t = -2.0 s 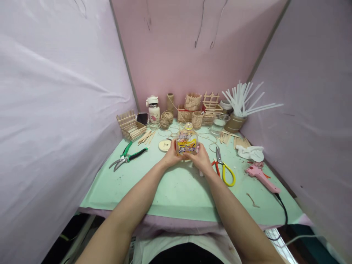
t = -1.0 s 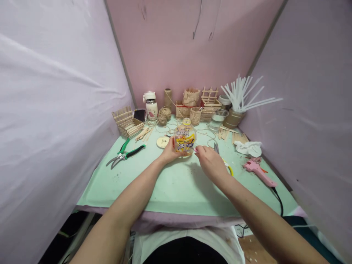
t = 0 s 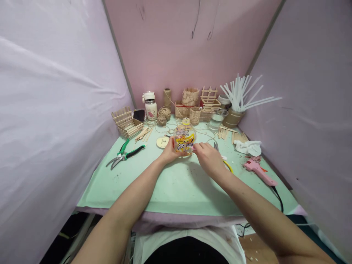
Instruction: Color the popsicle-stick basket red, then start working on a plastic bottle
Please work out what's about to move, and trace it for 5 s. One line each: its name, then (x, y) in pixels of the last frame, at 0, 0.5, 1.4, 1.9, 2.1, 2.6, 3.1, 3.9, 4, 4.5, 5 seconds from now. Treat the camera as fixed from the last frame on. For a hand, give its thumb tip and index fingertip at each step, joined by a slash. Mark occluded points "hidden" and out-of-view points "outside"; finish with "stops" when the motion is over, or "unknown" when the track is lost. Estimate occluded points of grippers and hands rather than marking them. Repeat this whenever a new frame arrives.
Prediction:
clear plastic bottle with yellow label: (185, 139) (184, 140) (184, 139) (183, 139) (183, 139) (170, 132) (172, 134) stops
pink utility knife: (195, 149) (198, 149) (202, 150) (198, 149) (200, 151) (195, 157) (191, 156) (190, 154) stops
wooden popsicle stick: hidden hidden hidden hidden hidden (172, 141) (175, 142) (177, 144) stops
left hand: (189, 154)/(179, 139) (188, 153)/(178, 139) (188, 153)/(178, 139) (188, 153)/(178, 139) (188, 152)/(178, 139) (177, 137)/(175, 135) (180, 139)/(177, 136) stops
right hand: (194, 149)/(195, 151) (200, 150)/(196, 150) (197, 150)/(194, 149) (198, 150)/(196, 149) (199, 150)/(198, 151) (199, 159)/(191, 155) (195, 159)/(188, 155) (191, 156)/(186, 152) (192, 155)/(187, 151) (197, 152)/(190, 147) (192, 152)/(187, 150)

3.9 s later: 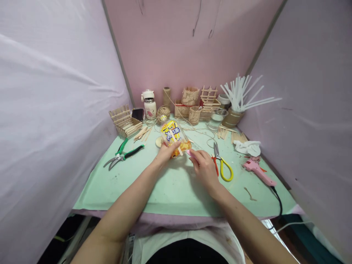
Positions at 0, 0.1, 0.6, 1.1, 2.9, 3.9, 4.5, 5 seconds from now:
pink utility knife: (190, 154) (191, 154) (194, 150) (191, 151) (192, 165) (195, 168) (198, 169) (198, 170)
right hand: (192, 156)/(186, 152) (192, 155)/(187, 151) (197, 152)/(190, 147) (192, 152)/(187, 150) (184, 153)/(183, 157) (189, 153)/(188, 159) (190, 155)/(189, 161) (191, 155)/(190, 162)

